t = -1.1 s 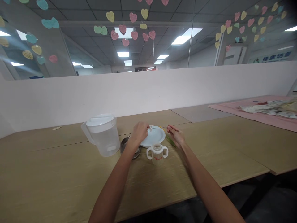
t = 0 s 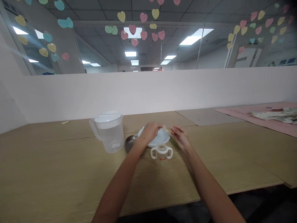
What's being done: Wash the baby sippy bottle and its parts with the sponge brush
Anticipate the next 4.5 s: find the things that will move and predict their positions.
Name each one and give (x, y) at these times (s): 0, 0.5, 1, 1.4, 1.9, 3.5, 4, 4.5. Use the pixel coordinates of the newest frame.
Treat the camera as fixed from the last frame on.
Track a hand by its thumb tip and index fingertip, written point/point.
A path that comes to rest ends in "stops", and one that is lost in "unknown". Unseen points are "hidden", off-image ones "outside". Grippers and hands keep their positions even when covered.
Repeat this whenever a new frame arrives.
clear plastic bottle cap: (164, 128) (164, 127) (156, 124) (154, 131) (156, 137) (167, 128) (165, 127) (161, 134)
left hand: (160, 129)/(164, 129) (160, 129)/(164, 130) (154, 125)/(156, 124) (151, 131)/(154, 131) (154, 141)/(157, 142) (166, 132)/(168, 130) (166, 131)/(168, 129) (161, 139)/(163, 139)
right hand: (172, 130)/(174, 128) (181, 128)/(185, 129) unknown

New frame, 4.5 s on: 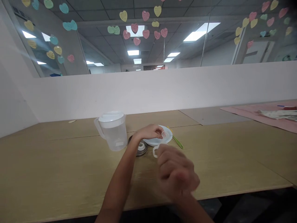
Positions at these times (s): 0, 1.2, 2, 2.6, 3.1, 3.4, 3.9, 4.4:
clear plastic bottle cap: (163, 134) hidden (139, 141) stops
white screw collar with nipple: (141, 146) (139, 142) (178, 136) (173, 137) (163, 142) (162, 143) (159, 144) (158, 144)
left hand: (163, 139)/(165, 138) (138, 140)/(139, 139) (171, 149)/(175, 151) (165, 150)/(160, 136) (161, 152)/(156, 137) stops
right hand: (172, 161)/(161, 172) (165, 140)/(165, 145) (175, 143)/(178, 136) (170, 136)/(171, 134) (159, 144)/(162, 138) (159, 144)/(161, 140) (162, 145)/(162, 134) (166, 144)/(168, 135)

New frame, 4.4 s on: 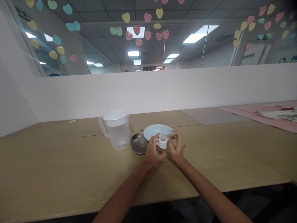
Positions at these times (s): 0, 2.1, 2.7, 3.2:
clear plastic bottle cap: (142, 140) (141, 140) (159, 140) (159, 140)
left hand: (164, 150)/(160, 134) (144, 139)/(138, 134) (160, 144)/(159, 135) (159, 143)/(157, 134)
right hand: (170, 142)/(171, 132) (161, 146)/(162, 138) (159, 147)/(163, 133) (159, 147)/(163, 133)

